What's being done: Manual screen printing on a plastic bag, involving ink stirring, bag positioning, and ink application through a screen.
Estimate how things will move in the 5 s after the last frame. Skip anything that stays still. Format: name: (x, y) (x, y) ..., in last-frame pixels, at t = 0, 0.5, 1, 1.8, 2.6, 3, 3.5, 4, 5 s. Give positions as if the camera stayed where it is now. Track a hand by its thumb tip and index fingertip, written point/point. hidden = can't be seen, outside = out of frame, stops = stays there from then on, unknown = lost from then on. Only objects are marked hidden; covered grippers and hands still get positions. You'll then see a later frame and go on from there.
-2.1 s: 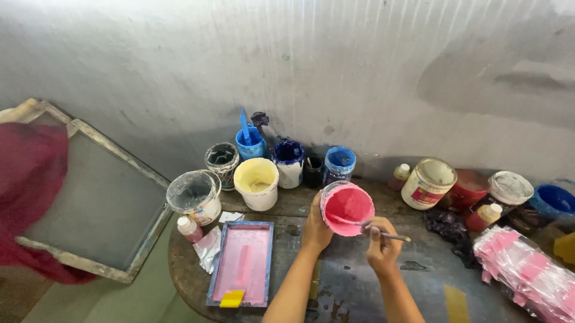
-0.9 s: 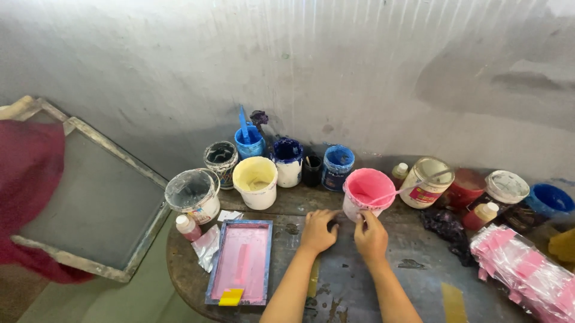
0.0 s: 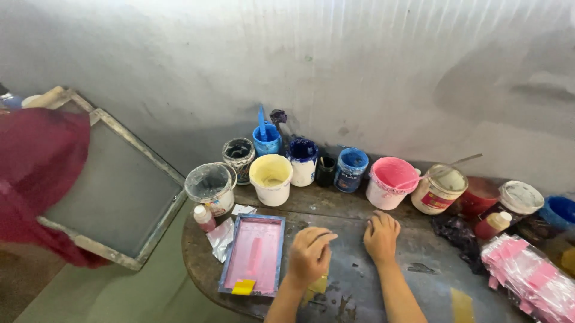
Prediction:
long clear plastic bag: hidden (212, 241) (212, 240) (210, 240) (210, 239) (209, 240) (282, 235) (349, 258) (380, 242)
left hand: (324, 242)/(334, 237) (211, 252)/(200, 243) (206, 250)/(206, 249) (211, 253)/(207, 250) (206, 254)/(203, 240) (207, 256)/(204, 246) (218, 250)/(212, 242) (313, 260)/(326, 253) (332, 229)/(336, 212)
right hand: (371, 224)/(369, 220) (309, 230)/(303, 225) (227, 246)/(222, 244) (219, 253)/(213, 247) (204, 253)/(198, 255) (202, 261)/(192, 264) (294, 220)/(288, 217) (371, 253)/(356, 242) (444, 237)/(441, 228)

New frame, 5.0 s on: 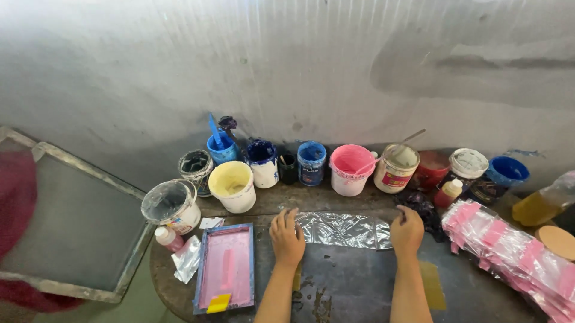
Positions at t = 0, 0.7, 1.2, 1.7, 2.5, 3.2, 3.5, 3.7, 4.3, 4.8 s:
long clear plastic bag: (343, 230) (337, 220) (338, 217) (333, 227) (330, 225) (325, 224) stops
dark ink-stained rag: (422, 212) (422, 212) (422, 212) (422, 212) (419, 210) (403, 220) (391, 221) (395, 222) stops
left hand: (296, 226)/(296, 209) (290, 219)/(293, 216) (293, 223)/(289, 221) (291, 231)/(291, 218) (286, 232)/(285, 214) (352, 256)/(352, 240) stops
right hand: (403, 213)/(399, 206) (392, 218)/(389, 215) (393, 213)/(390, 210) (373, 231)/(360, 226) (409, 222)/(407, 205) (365, 222)/(365, 216) (350, 228)/(345, 227) (360, 222)/(354, 220) (359, 224)/(355, 223) (359, 217)/(353, 213)

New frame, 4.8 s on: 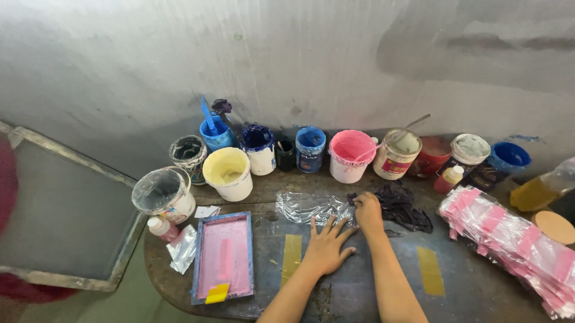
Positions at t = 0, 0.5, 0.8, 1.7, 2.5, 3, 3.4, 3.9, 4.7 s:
dark ink-stained rag: (400, 208) (422, 211) (417, 209) (407, 210) (395, 209) (386, 208) (386, 208) (392, 207) (425, 193)
left hand: (356, 247)/(356, 227) (338, 228)/(340, 214) (314, 219)/(312, 217) (325, 221)/(311, 205) stops
right hand: (359, 203)/(353, 200) (396, 201)/(396, 200) (381, 198)/(382, 196) (379, 197)/(376, 196) (382, 202)/(380, 185) (396, 195)/(387, 184) (391, 196)/(390, 179) (406, 208)/(415, 206) (422, 194)/(421, 192)

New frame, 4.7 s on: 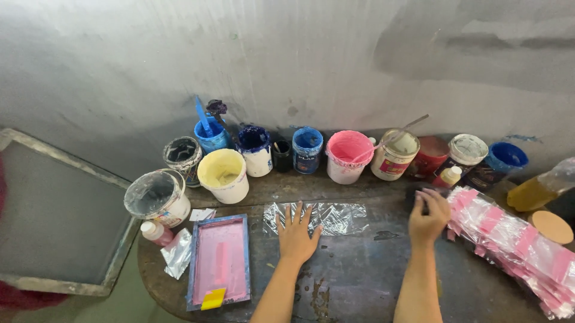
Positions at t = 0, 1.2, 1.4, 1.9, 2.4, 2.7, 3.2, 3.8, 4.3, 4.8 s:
dark ink-stained rag: (422, 195) (413, 199) (413, 199) (413, 195) (413, 197) (414, 196) (405, 199) (394, 208) (381, 210) (389, 211)
left hand: (321, 226)/(310, 208) (314, 214)/(310, 214) (312, 213)/(309, 218) (294, 208)/(291, 210) (275, 217)/(255, 196) (287, 206)/(286, 211) (282, 213)/(265, 190) (296, 210)/(301, 212) (328, 229)/(317, 208) (333, 233)/(316, 208)
right hand: (419, 195)/(418, 194) (320, 230)/(313, 227) (321, 229)/(314, 225) (403, 205)/(404, 193) (405, 210)/(411, 204) (402, 205)/(408, 204) (382, 199)/(386, 200) (363, 200)/(367, 198) (349, 214)/(346, 211) (351, 212)/(348, 209)

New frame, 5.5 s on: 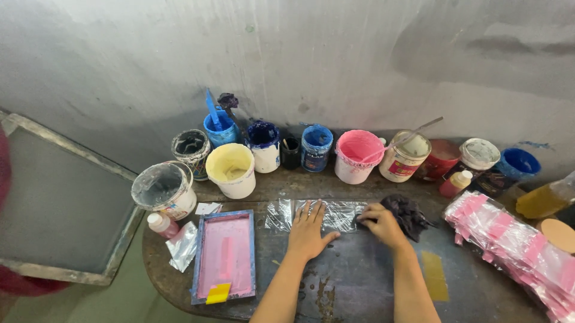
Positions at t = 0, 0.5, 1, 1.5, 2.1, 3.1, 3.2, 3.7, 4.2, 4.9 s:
dark ink-stained rag: (402, 215) (401, 216) (398, 216) (385, 220) (385, 221) (404, 218) (401, 218) (403, 216) (431, 196) (431, 196)
left hand: (340, 234)/(323, 206) (341, 234)/(323, 206) (343, 233)/(329, 204) (340, 232)/(333, 228) (326, 222)/(336, 217) (338, 225)/(331, 207) (339, 224)/(332, 206) (338, 224)/(333, 205) (338, 227)/(337, 218) (333, 223)/(331, 216)
right hand: (361, 223)/(358, 221) (366, 217)/(363, 217) (367, 218)/(362, 213) (347, 232)/(342, 229) (362, 221)/(356, 219) (377, 203)/(376, 198) (362, 209)/(360, 203) (374, 212)/(369, 205) (408, 208)/(419, 186) (415, 205)/(419, 194)

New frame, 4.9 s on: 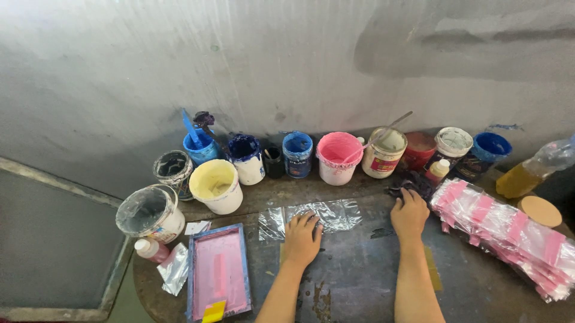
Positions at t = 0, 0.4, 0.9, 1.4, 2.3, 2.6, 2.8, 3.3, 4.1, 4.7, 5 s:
long clear plastic bag: (310, 219) (319, 219) (322, 220) (326, 219) (323, 219) (325, 220) (327, 220) (329, 220) stops
small blue-framed pink printing screen: (218, 273) (218, 273) (218, 273) (218, 273) (218, 273) (218, 273) (218, 273) (218, 273) (218, 273) (241, 256) (283, 223)
small yellow squeegee: (214, 311) (214, 311) (214, 311) (214, 311) (214, 311) (214, 311) (214, 311) (214, 311) (214, 311) (240, 295) (284, 256)
left hand: (321, 226)/(318, 220) (313, 225)/(312, 213) (313, 229)/(293, 208) (314, 229)/(288, 209) (311, 227)/(287, 208) (313, 228)/(285, 208) (314, 229)/(282, 207) (306, 228)/(281, 211) (186, 299)/(180, 294) (213, 283)/(211, 272) (257, 243)/(253, 230)
right hand: (399, 199)/(402, 188) (338, 224)/(331, 207) (355, 228)/(358, 201) (363, 230)/(366, 201) (361, 221)/(359, 199) (365, 222)/(366, 200) (365, 224)/(367, 200) (366, 223)/(372, 197) (310, 225)/(303, 219) (275, 256)/(270, 238) (314, 219)/(312, 205)

